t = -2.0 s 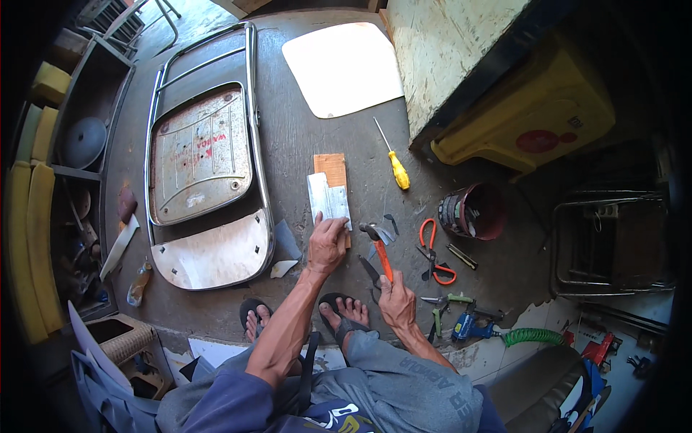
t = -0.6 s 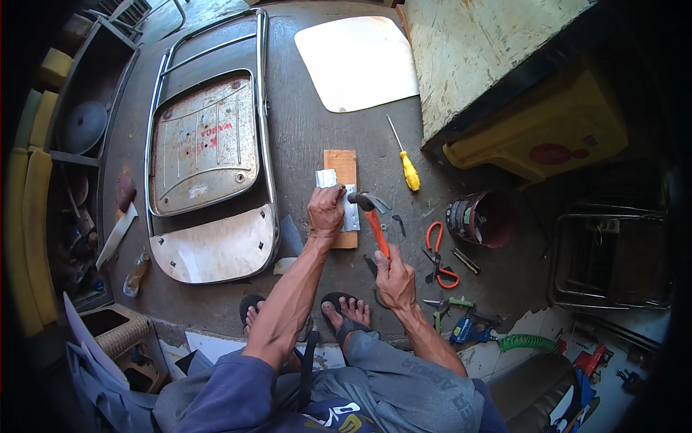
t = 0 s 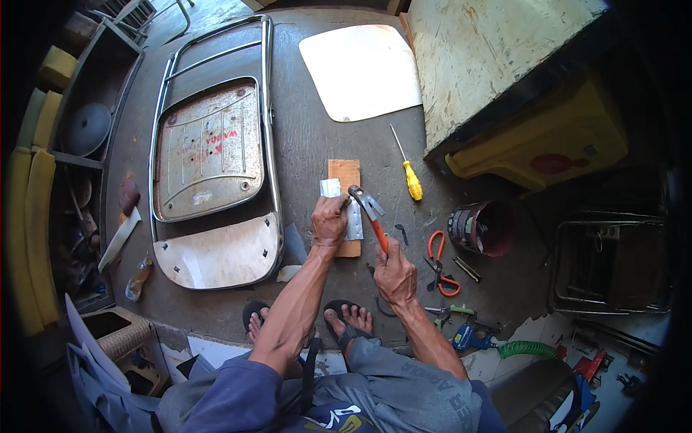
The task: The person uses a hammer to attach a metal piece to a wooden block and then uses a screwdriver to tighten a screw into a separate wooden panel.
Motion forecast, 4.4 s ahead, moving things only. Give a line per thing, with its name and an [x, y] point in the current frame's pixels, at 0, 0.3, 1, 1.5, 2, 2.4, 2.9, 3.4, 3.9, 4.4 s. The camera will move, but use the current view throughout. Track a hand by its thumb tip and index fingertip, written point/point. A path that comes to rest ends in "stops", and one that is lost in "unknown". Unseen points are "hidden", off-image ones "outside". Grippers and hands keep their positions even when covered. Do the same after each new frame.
claw hammer with orange handle: [377, 228] [376, 237] [375, 244] [377, 232] [367, 225] [371, 249] [371, 247] [372, 248] [371, 233] [377, 236]
right hand: [379, 249]/[388, 246] [377, 264]/[385, 263] [376, 269]/[384, 269] [378, 261]/[385, 259] [373, 250]/[383, 247] [372, 272]/[381, 270] [370, 268]/[378, 269] [373, 269]/[379, 270] [378, 255]/[386, 248] [380, 260]/[388, 257]

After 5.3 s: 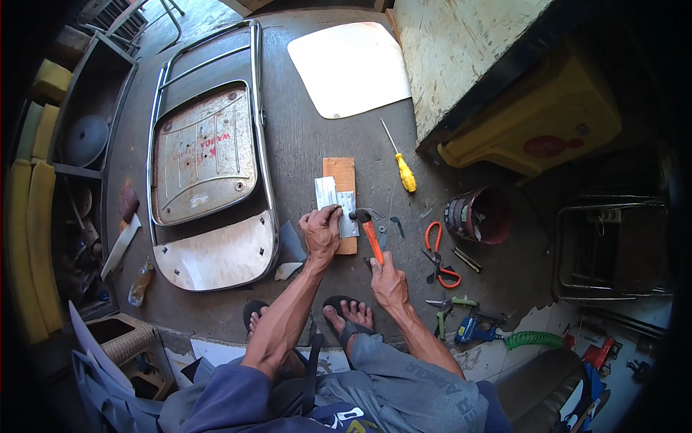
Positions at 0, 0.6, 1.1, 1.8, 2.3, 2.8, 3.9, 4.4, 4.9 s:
claw hammer with orange handle: [372, 238] [374, 236] [378, 232] [372, 241] [372, 236] [371, 237] [375, 236] [374, 256] [373, 251]
left hand: [339, 212]/[336, 209] [343, 216]/[341, 211] [341, 216]/[340, 210] [340, 218]/[343, 211] [340, 220]/[344, 213] [342, 215]/[341, 211] [341, 223]/[343, 217] [340, 230]/[344, 223] [340, 229]/[345, 221]
right hand: [373, 261]/[382, 262] [375, 259]/[383, 260] [381, 258]/[387, 255] [376, 261]/[385, 252] [378, 262]/[385, 252] [372, 261]/[382, 260] [377, 259]/[384, 258] [377, 271]/[385, 262] [379, 275]/[385, 264]

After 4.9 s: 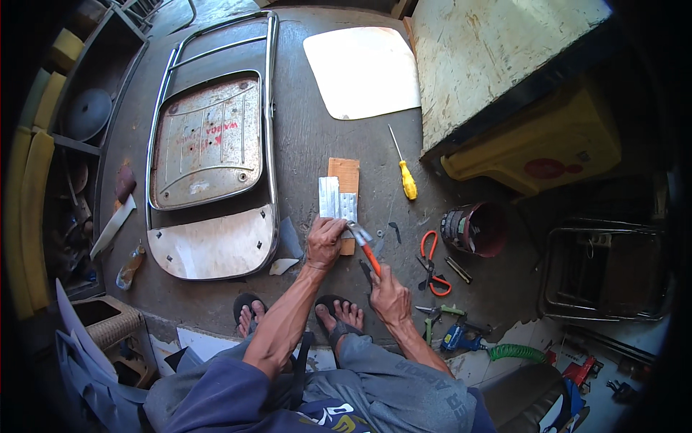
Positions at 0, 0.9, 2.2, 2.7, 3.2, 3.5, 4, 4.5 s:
claw hammer with orange handle: [370, 254] [370, 243] [378, 263] [408, 274] [405, 284] stops
notched silver metal sheet: [338, 205] [337, 207] [339, 209] [341, 210] [337, 210] [346, 207] [356, 207] [361, 214]
green-handled snips: [436, 314] [436, 314] [436, 314] [436, 314] [438, 319] [443, 313] [388, 275] [389, 275]
left hand: [340, 230]/[346, 223] [344, 231]/[343, 226] [343, 239]/[346, 232] [322, 214]/[320, 211] [333, 221]/[317, 220] [335, 213]/[330, 209] [345, 216]/[339, 208] [351, 223]/[346, 215]
right hand: [375, 279]/[382, 269] [369, 263]/[375, 264] [375, 283]/[383, 275] [400, 290]/[399, 292] [421, 336]/[449, 307] [434, 320]/[443, 304] [374, 291]/[382, 264] [374, 288]/[380, 263]

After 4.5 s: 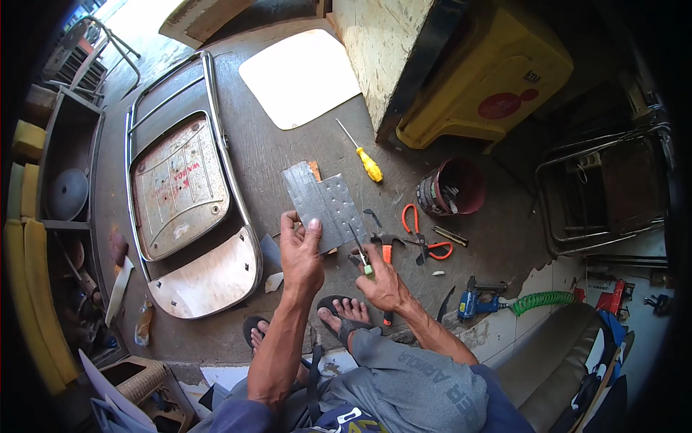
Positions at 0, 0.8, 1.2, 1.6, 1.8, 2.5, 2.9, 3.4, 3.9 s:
notched silver metal sheet: [323, 208] [335, 216] [337, 221] [332, 223] [330, 222] [337, 229] [356, 242] [324, 221] [305, 210]
green-handled snips: [363, 258] [371, 261] [372, 260] [370, 263] [369, 261] [368, 270] [374, 260] [384, 243] [366, 267]
left hand: [316, 219]/[310, 214] [324, 229]/[317, 222] [328, 235]/[319, 225] [332, 229]/[326, 221] [332, 231]/[325, 221] [339, 240]/[332, 227] [355, 253]/[349, 234] [326, 232]/[320, 217] [313, 222]/[309, 214]
right hand: [363, 276]/[361, 250] [361, 277]/[363, 256] [361, 277]/[365, 263] [359, 277]/[364, 272] [356, 275]/[360, 269] [354, 277]/[358, 275] [359, 281]/[361, 266] [356, 253]/[361, 238] [352, 271]/[362, 261]

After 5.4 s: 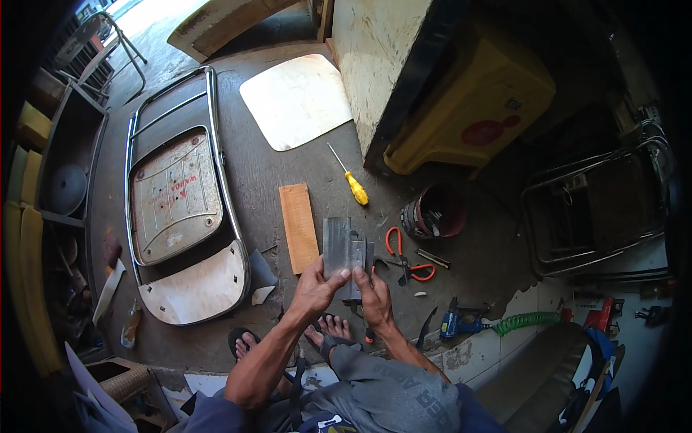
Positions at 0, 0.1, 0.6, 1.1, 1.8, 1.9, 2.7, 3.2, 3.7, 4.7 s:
notched silver metal sheet: [343, 253] [339, 256] [339, 261] [346, 267] [255, 215] stops
green-handled snips: hidden hidden [370, 260] [371, 269] [358, 280] [356, 282] [350, 298] [333, 282] [325, 279] [333, 277]
small silver metal strip: hidden hidden hidden hidden [345, 271] [347, 278] [313, 251] [310, 249] [314, 260] [312, 259]
left hand: [348, 270]/[347, 260] [351, 273]/[349, 262] [358, 278]/[357, 266] [358, 284]/[358, 273] [340, 258]/[334, 248] [346, 269]/[350, 269] [309, 255]/[310, 253] [307, 256]/[307, 257] [310, 265]/[308, 264] [310, 261]/[305, 259]
right hand: [360, 271]/[351, 271] [362, 272]/[353, 272] [367, 272]/[355, 283] [370, 271]/[353, 276] [361, 276]/[339, 285] [361, 278]/[338, 285] [347, 319]/[338, 298] [329, 293]/[330, 282] [323, 291]/[324, 281] [330, 289]/[328, 278]

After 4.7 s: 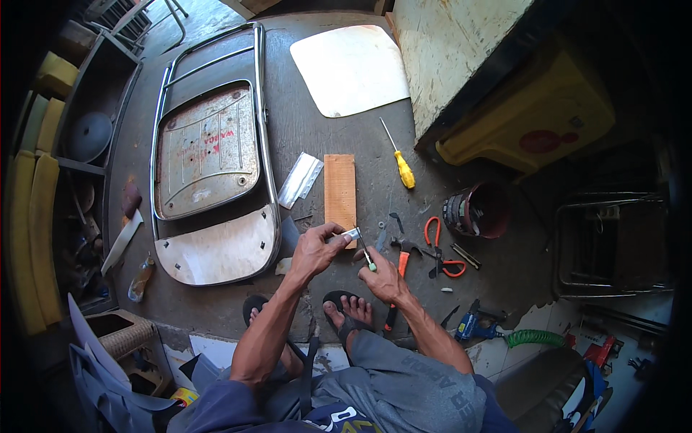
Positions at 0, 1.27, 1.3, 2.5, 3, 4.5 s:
green-handled snips: [368, 258] [366, 260] [366, 260] [363, 268] [431, 285] hidden
small silver metal strip: [349, 236] [353, 237] [353, 237] [351, 254] [391, 224] hidden
left hand: [348, 238]/[342, 235] [350, 239]/[344, 236] [350, 239]/[345, 237] [353, 256]/[350, 259] [366, 258]/[367, 242] [239, 278]/[239, 260]
right hand: [363, 270]/[362, 258] [361, 273]/[361, 258] [360, 273]/[360, 258] [360, 281]/[361, 273] [420, 290]/[440, 274] [240, 198]/[238, 193]

